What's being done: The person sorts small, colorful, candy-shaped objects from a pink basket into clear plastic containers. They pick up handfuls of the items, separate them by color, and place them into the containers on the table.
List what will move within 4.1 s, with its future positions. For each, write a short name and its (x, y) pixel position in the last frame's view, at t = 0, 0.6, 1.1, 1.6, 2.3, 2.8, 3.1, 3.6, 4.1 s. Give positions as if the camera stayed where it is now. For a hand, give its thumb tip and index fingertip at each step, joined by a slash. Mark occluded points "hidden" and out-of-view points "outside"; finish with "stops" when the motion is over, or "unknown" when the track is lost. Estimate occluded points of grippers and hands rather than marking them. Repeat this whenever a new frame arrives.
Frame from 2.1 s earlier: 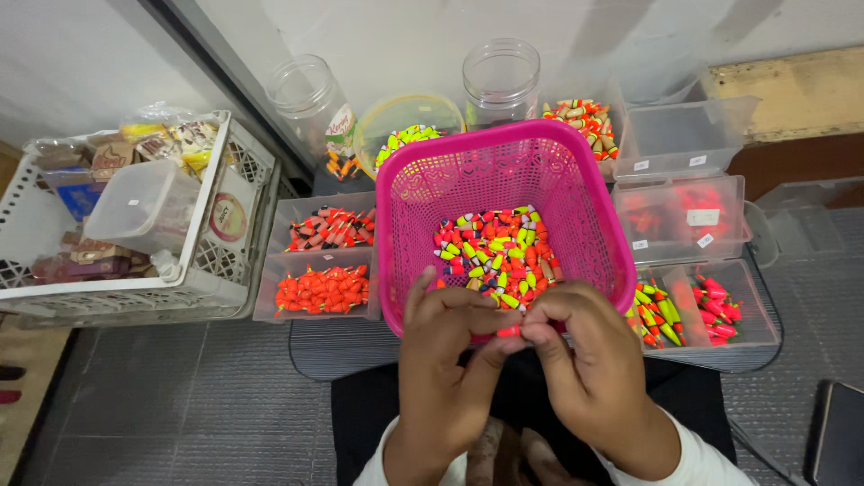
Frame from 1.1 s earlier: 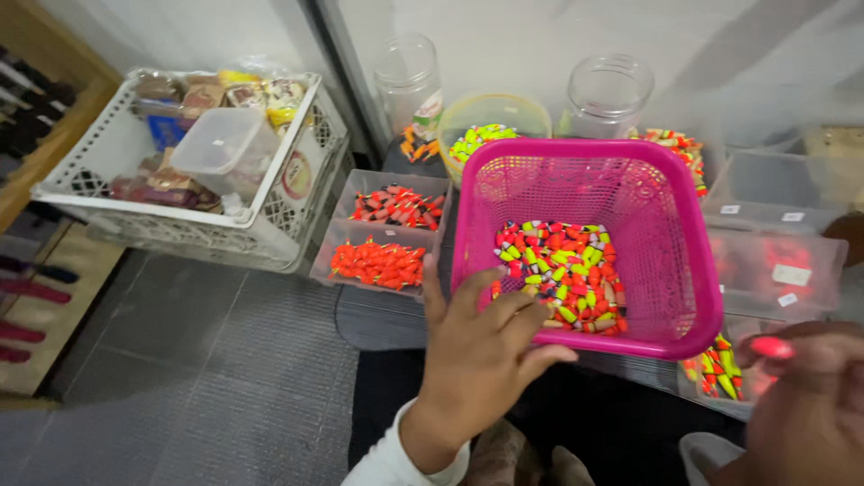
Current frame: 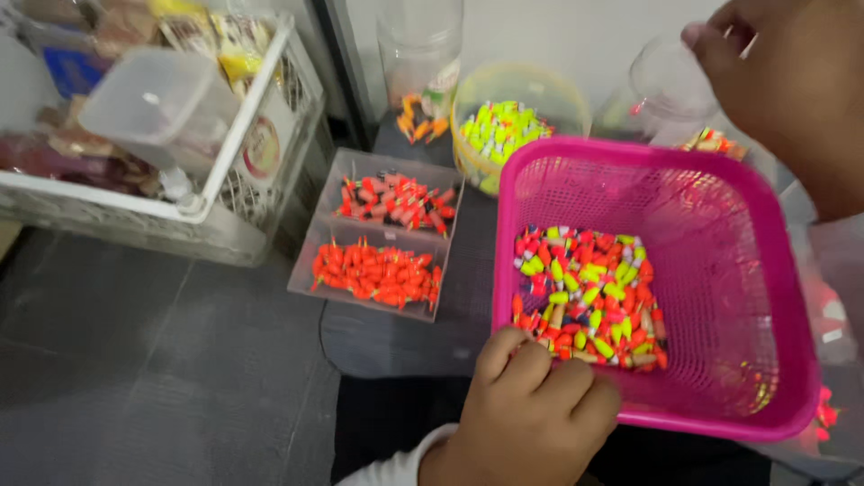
small red fishing float: hidden hidden hidden (663, 326) (729, 341) (799, 258) hidden hidden hidden
left hand: (599, 381)/(592, 395) (598, 373)/(590, 393) (597, 371)/(592, 395) (658, 345)/(661, 320) (769, 361)/(715, 346) (618, 321)/(596, 274) (547, 339)/(557, 329) (497, 371)/(517, 363) (515, 380)/(523, 364)
right hand: (689, 26)/(711, 50) (607, 277)/(588, 281) (569, 276)/(570, 271) (719, 354)/(684, 322) (739, 324)/(743, 334) (829, 235)/(820, 246) (765, 213)/(754, 215) (543, 240)/(539, 240) (578, 252)/(560, 246)

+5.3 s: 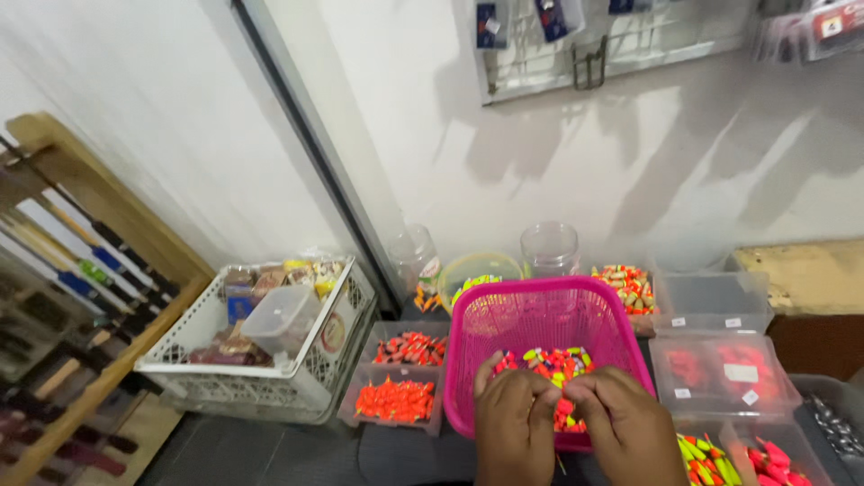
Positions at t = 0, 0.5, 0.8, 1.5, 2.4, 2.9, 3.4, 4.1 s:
slim red and yellow fishing float: (563, 401) (617, 382) (736, 369) (708, 332) hidden hidden hidden hidden
round orange fishing float: hidden hidden hidden hidden hidden (562, 374) (546, 409) (598, 424)
left hand: (551, 387)/(553, 405) (562, 401)/(554, 380) (563, 468)/(572, 453) (556, 475)/(561, 466) (551, 481)/(547, 466) (468, 461)/(467, 452) (516, 396)/(504, 389) (513, 386)/(526, 389)
right hand: (576, 390)/(569, 396) (620, 382)/(618, 373) (745, 376)/(752, 360) (718, 325)/(714, 323) (598, 361)/(607, 369) (568, 396)/(555, 373) (545, 416)/(542, 396) (587, 438)/(597, 413)

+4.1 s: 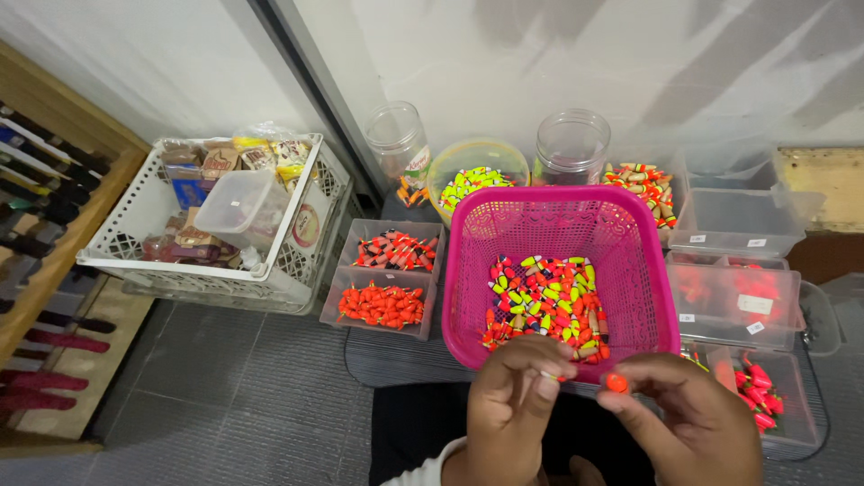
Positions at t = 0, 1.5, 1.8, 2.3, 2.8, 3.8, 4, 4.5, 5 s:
pink plastic basket: (559, 281) (559, 281) (559, 281) (594, 277) (574, 278) stops
round orange fishing float: (617, 383) (600, 397) (592, 395) hidden hidden hidden hidden hidden hidden
pink-red fishing float: hidden hidden hidden hidden hidden (606, 315) (605, 349) (589, 360) (592, 376)
left hand: (548, 377)/(559, 374) (547, 402)/(551, 384) (544, 398)/(554, 398) (360, 312)/(360, 307) (497, 282)/(495, 254) (592, 323)/(646, 280) (595, 354)/(631, 282) (587, 369)/(598, 328) (576, 375)/(600, 368)
right hand: (603, 397)/(617, 372) (608, 405)/(606, 377) (609, 414)/(581, 379) (706, 374)/(696, 337) (658, 346)/(656, 323) (655, 356)/(654, 331) (622, 366)/(619, 346) (611, 374)/(606, 360) (607, 391)/(599, 380)

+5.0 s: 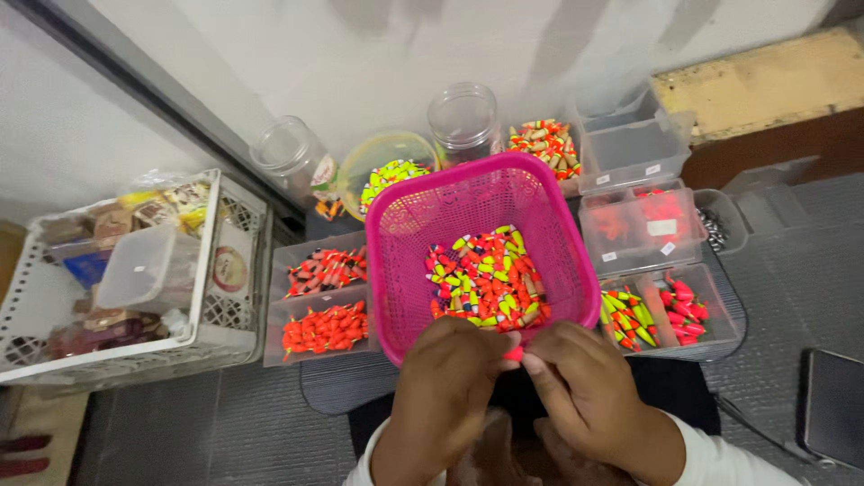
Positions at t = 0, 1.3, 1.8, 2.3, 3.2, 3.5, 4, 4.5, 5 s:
pink plastic basket: (482, 261) (479, 284) (516, 305) (482, 278) (458, 271) (462, 264) stops
orange fishing float: hidden hidden hidden hidden (485, 281) (482, 271) (478, 280) (480, 305) (306, 352)
left hand: (498, 360)/(517, 346) (438, 398)/(453, 397) (465, 425)/(473, 407) (454, 407)/(463, 393) (453, 380)/(448, 357) (460, 311)/(449, 268) (450, 296)/(459, 283) (458, 321)/(466, 307) (308, 353)/(311, 351)
right hand: (532, 364)/(526, 354) (520, 308)/(508, 265) (504, 282)/(486, 239) (518, 318)/(495, 303) (481, 298)/(473, 277) (492, 275)/(477, 257) (493, 289)/(483, 271) (490, 309)/(477, 301) (531, 317)/(507, 310)

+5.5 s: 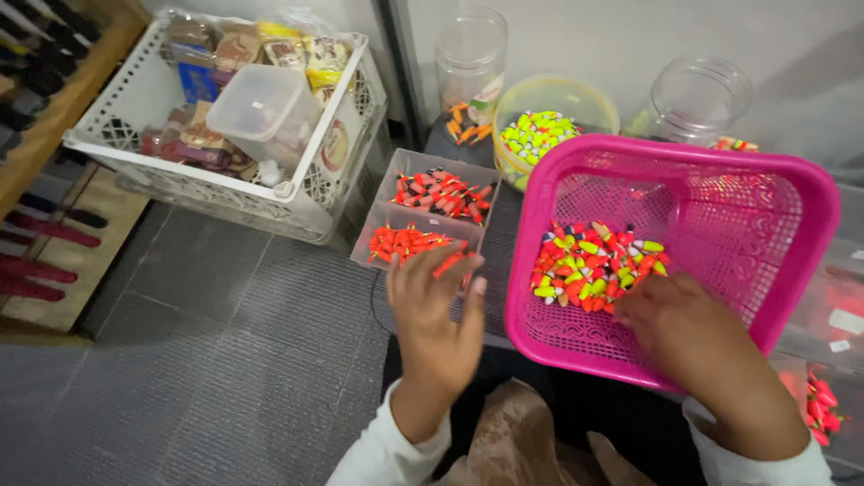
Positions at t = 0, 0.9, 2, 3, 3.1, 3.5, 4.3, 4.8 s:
pink-red fishing float: hidden hidden hidden (607, 354) (628, 355) (660, 361) hidden hidden
left hand: (479, 283)/(480, 262) (611, 395)/(623, 383) (470, 280)/(464, 258) (598, 355)/(614, 340) (627, 361)/(630, 339) (681, 376)/(681, 349) (635, 361)/(649, 339) (565, 332)/(580, 327)
right hand: (628, 326)/(618, 319) (625, 408)/(620, 398) (577, 325)/(572, 295) (601, 372)/(583, 338) (624, 386)/(608, 335) (675, 365)/(670, 354) outside (743, 375)/(744, 352)

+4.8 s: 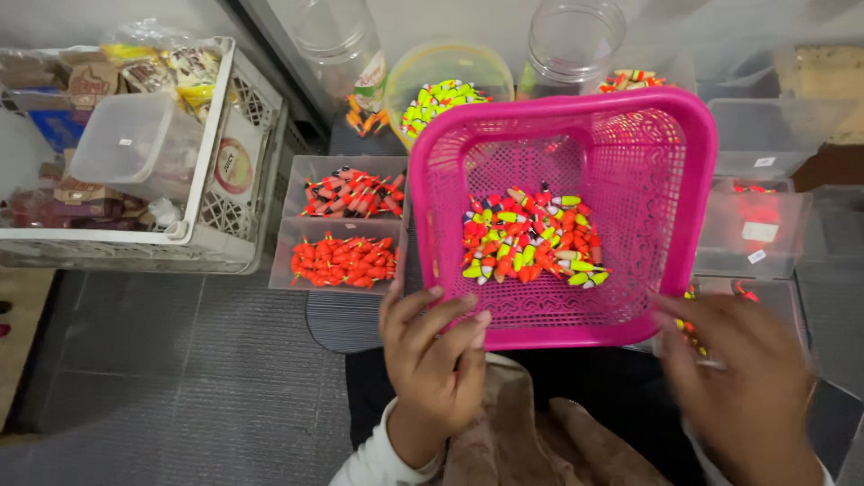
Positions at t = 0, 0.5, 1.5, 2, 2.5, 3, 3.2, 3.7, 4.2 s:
neon yellow fishing float: hidden hidden (572, 261) (553, 341) (542, 347) (318, 196) (340, 59) hidden hidden
left hand: (473, 329)/(485, 320) (461, 341)/(473, 330) (433, 282)/(467, 263) (550, 352)/(547, 331) (551, 359)/(540, 342) (311, 208)/(327, 186) (348, 73)/(339, 53) (373, 61)/(365, 35) (395, 301)/(402, 282)
right hand: (662, 320)/(657, 298) (605, 283)/(596, 269) (576, 279)/(588, 260) (575, 354)/(569, 332) (561, 335)/(556, 335) (593, 316)/(581, 301) (585, 328)/(577, 314) (592, 331)/(589, 321) (560, 220)/(517, 208)

